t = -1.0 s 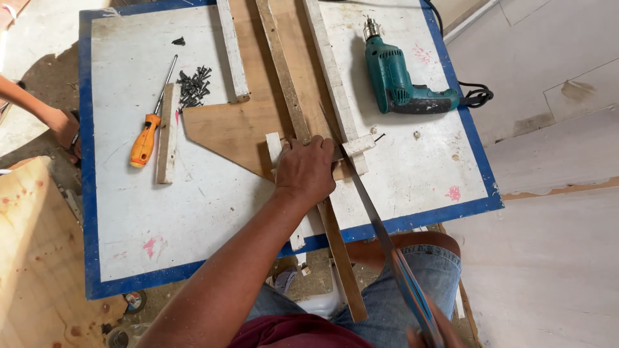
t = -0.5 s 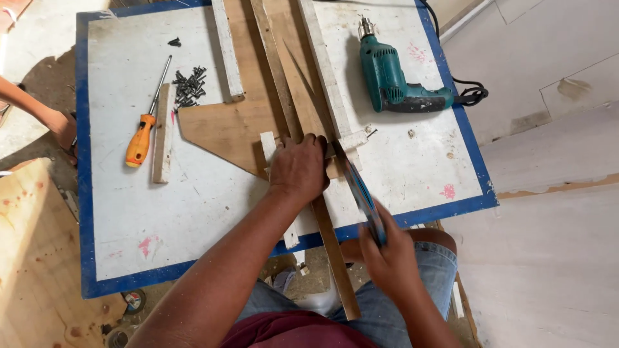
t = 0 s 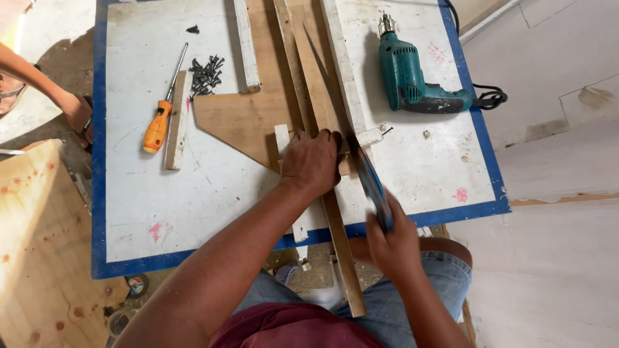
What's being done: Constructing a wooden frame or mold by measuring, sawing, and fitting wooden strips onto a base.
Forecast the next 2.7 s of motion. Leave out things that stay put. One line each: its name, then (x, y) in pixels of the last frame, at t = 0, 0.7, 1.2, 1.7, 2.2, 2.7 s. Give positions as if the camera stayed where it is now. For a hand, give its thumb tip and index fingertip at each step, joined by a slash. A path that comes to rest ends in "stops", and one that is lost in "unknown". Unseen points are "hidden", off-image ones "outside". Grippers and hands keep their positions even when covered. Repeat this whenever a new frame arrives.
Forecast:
hand saw with blue handle: (350, 137) (351, 131) (375, 199) (389, 238) (378, 212) (353, 138)
right hand: (371, 216)/(377, 187) (371, 219)/(378, 191) (387, 259)/(394, 227) (391, 272)/(399, 241) (381, 243)/(382, 216) (372, 218)/(376, 187)

